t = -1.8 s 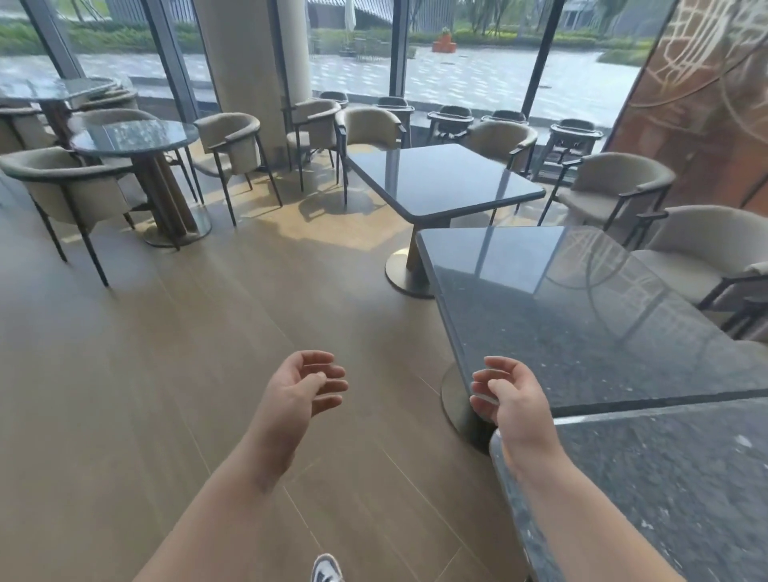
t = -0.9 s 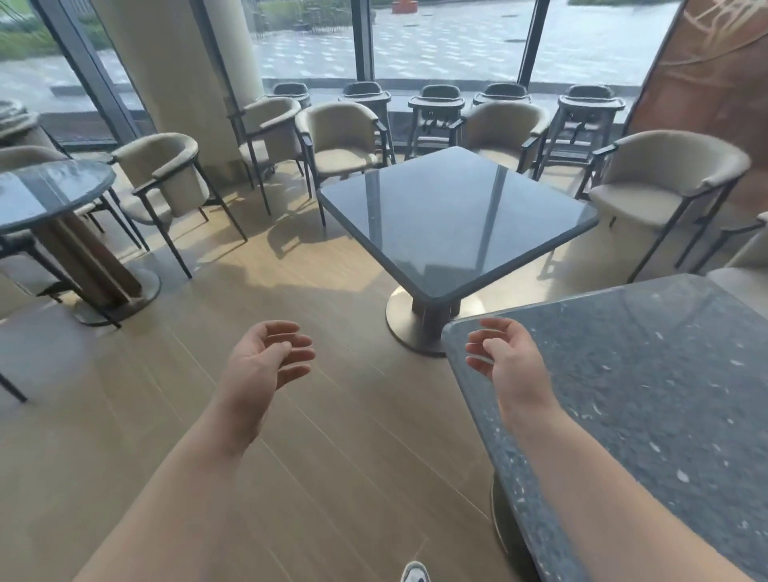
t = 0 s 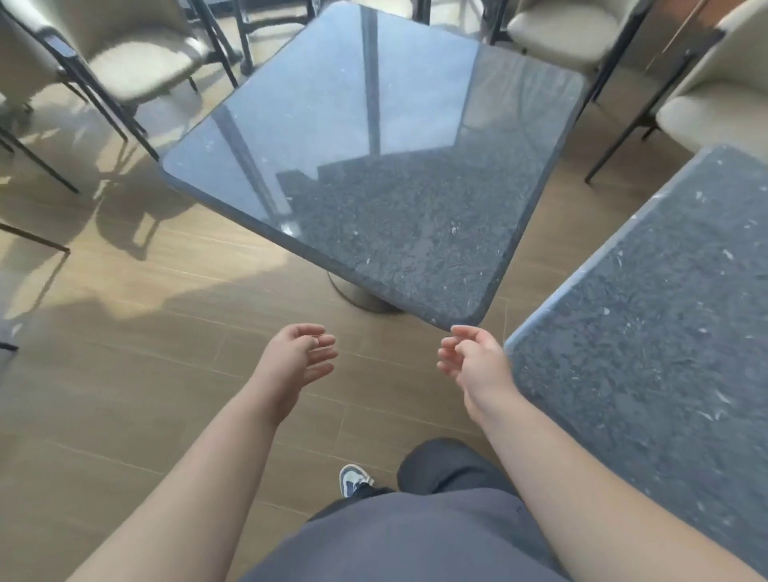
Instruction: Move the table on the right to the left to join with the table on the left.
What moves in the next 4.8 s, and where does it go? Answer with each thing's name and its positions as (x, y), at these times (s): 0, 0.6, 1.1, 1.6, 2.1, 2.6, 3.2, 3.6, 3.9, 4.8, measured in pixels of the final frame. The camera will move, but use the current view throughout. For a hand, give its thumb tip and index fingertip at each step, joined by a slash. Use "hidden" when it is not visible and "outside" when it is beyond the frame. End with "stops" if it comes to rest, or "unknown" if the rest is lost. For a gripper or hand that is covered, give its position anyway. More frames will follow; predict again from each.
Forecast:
square dark stone-top pedestal table: (384, 146) (384, 146) (394, 127) (391, 128) (400, 133) (399, 123) outside stops
left hand: (310, 346)/(323, 333) (372, 287)/(366, 306) (365, 249)/(377, 263) (367, 252)/(374, 270) (373, 254)/(379, 274) (392, 263)/(401, 277) (191, 215)/(207, 217) outside outside outside
right hand: (463, 355)/(451, 335) (461, 300)/(455, 320) (462, 297)/(450, 305) (448, 300)/(443, 306) (461, 300)/(455, 303) (480, 294)/(471, 308) (329, 240)/(334, 235) (119, 59)/(111, 28) outside outside

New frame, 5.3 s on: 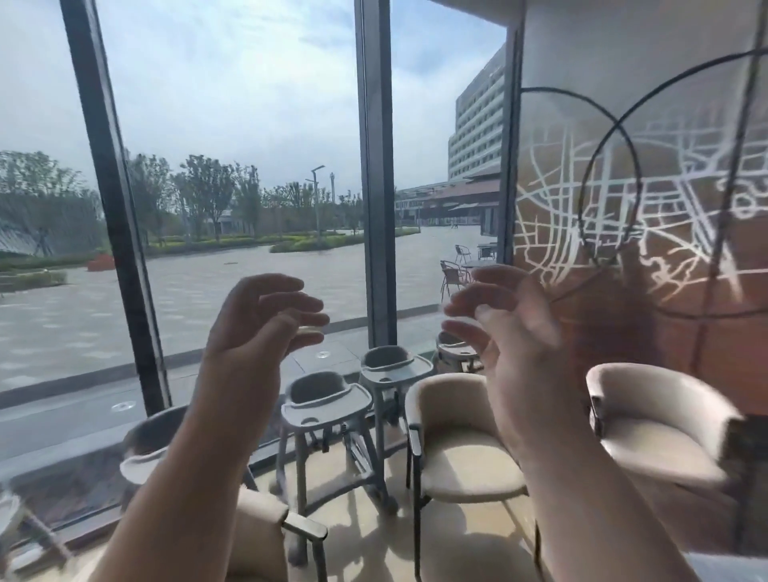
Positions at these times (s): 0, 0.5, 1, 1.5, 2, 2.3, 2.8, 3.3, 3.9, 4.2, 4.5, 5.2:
left hand: (296, 321)/(301, 291) (426, 272)/(429, 257) (465, 273)/(468, 265) (537, 291)/(543, 284) (642, 304)/(650, 300) (689, 316)/(697, 311) (746, 312)/(754, 308) outside outside outside outside outside
right hand: (481, 313)/(470, 279) (531, 276)/(525, 259) (540, 282)/(537, 270) (603, 305)/(604, 295) (703, 329)/(707, 319) (741, 339)/(747, 331) outside outside outside outside outside outside

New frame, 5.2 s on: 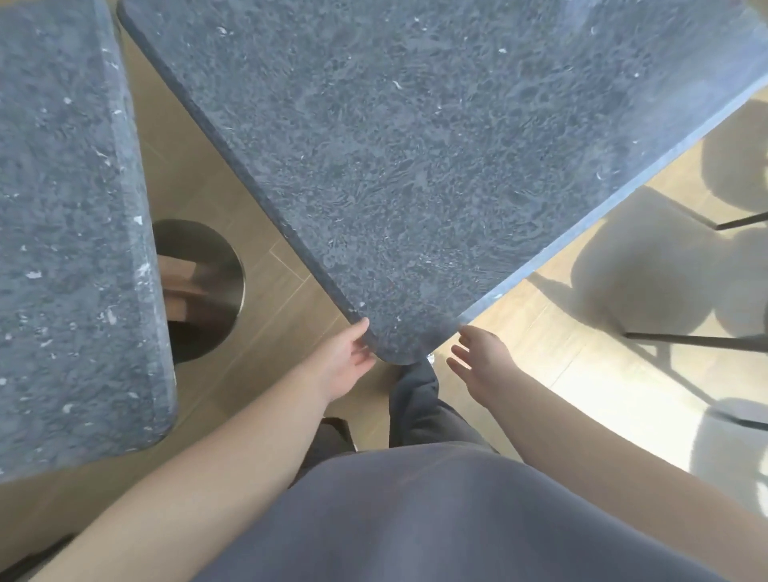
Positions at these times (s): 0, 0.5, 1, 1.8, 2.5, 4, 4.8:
square dark stone-top pedestal table: (444, 84) (422, 100) (406, 105) (388, 109) (393, 116) (385, 115) (363, 127)
left hand: (372, 323)/(374, 329) (387, 310)/(395, 322) (344, 318)/(351, 329) (279, 334)/(291, 332) (307, 340)/(328, 341) (292, 329)/(321, 330) (244, 334)/(276, 337)
right hand: (454, 328)/(451, 329) (434, 303)/(426, 310) (385, 320)/(377, 330) (352, 331)/(346, 334) (359, 322)/(355, 322) (389, 312)/(379, 317) (341, 328)/(337, 332)

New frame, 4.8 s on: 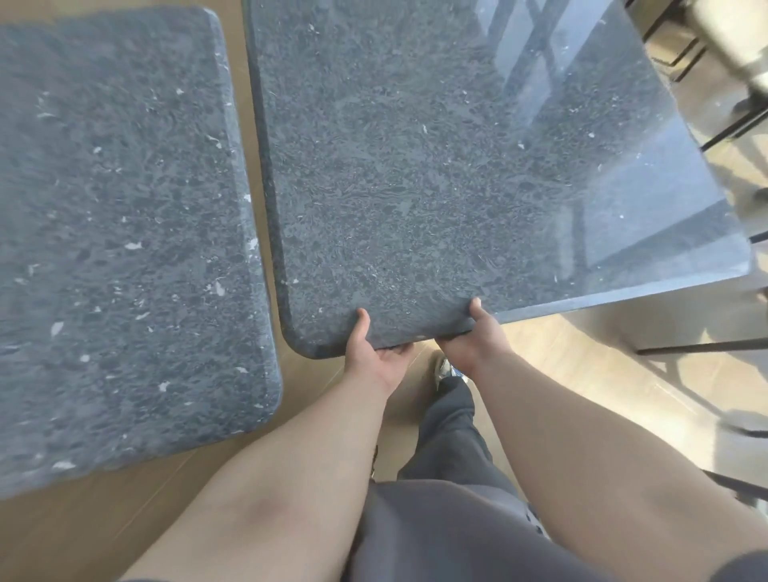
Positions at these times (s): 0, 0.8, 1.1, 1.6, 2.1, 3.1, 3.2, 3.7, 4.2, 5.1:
square dark stone-top pedestal table: (468, 126) (479, 120) (476, 120) (467, 120) (479, 115) (497, 151) (499, 158) (489, 156) (487, 156) (489, 169)
left hand: (369, 301)/(391, 310) (363, 314)/(399, 316) (333, 314)/(364, 315) (334, 316)/(369, 327) (333, 320)/(362, 323) (346, 335)/(375, 335) (349, 347)/(379, 346) (351, 359)/(379, 358) (320, 367)/(335, 368) (339, 384)/(357, 388)
right hand: (463, 296)/(447, 307) (508, 289)/(481, 307) (505, 287)/(479, 299) (506, 291)/(479, 306) (505, 296)/(479, 306) (510, 310)/(494, 318) (515, 318)/(496, 324) (519, 329)/(495, 333) (456, 337)/(452, 339) (482, 349)/(466, 356)

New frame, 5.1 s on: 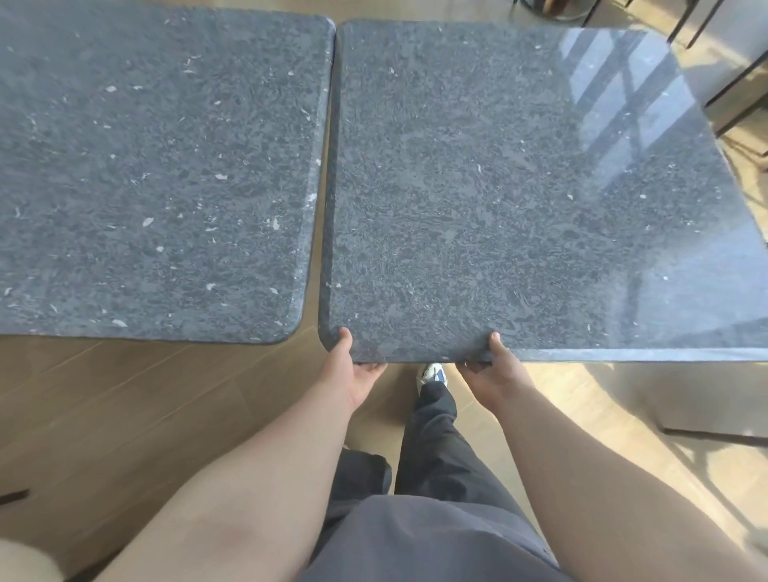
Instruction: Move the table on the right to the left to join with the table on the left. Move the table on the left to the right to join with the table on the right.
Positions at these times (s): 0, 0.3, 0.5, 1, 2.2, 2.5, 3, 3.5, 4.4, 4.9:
square dark stone-top pedestal table: (528, 172) (525, 164) (525, 164) (518, 171) (494, 190) (510, 176) (524, 185) stops
left hand: (350, 326)/(364, 335) (348, 350)/(355, 353) (343, 360)/(347, 359) (371, 327)/(390, 341) (351, 318)/(361, 336) (355, 346)/(359, 340) (336, 334)/(349, 336) (234, 262)/(247, 246) outside outside
right hand: (486, 333)/(470, 340) (457, 350)/(447, 359) (414, 334)/(400, 348) (422, 325)/(402, 335) (408, 322)/(393, 333) (405, 325)/(388, 331) (389, 330)/(385, 341) (360, 255)/(355, 252) unknown

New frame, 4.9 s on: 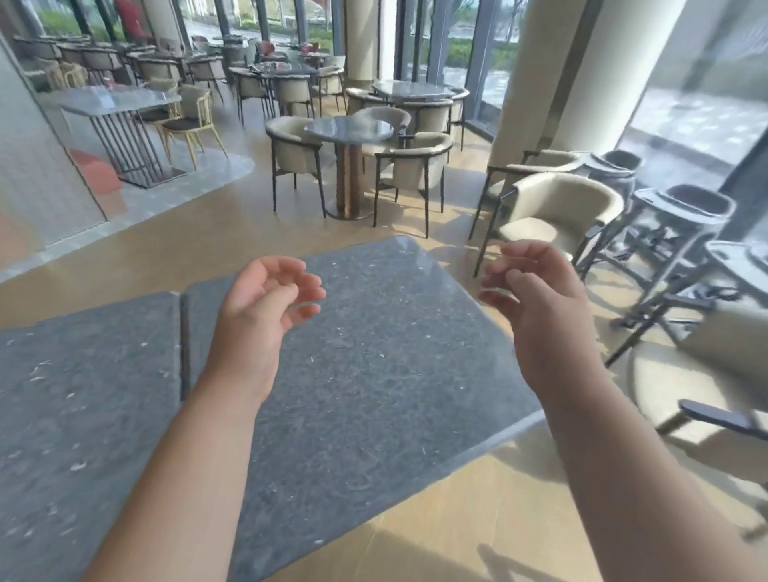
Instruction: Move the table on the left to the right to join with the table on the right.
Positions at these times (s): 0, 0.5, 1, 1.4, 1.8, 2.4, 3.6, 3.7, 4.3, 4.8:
left hand: (292, 293)/(303, 273) (606, 250)/(618, 240) (678, 203)/(687, 196) (719, 170)/(732, 162) (678, 153)/(685, 147) (505, 126)/(509, 120) (355, 116)/(352, 112) (340, 118)/(337, 113) (249, 104)/(245, 97) (225, 109)/(218, 104)
right hand: (509, 285)/(503, 255) outside outside outside outside (565, 121)/(561, 113) (378, 105)/(374, 100) (362, 104)/(358, 100) (261, 92)/(256, 87) (205, 100)/(202, 95)

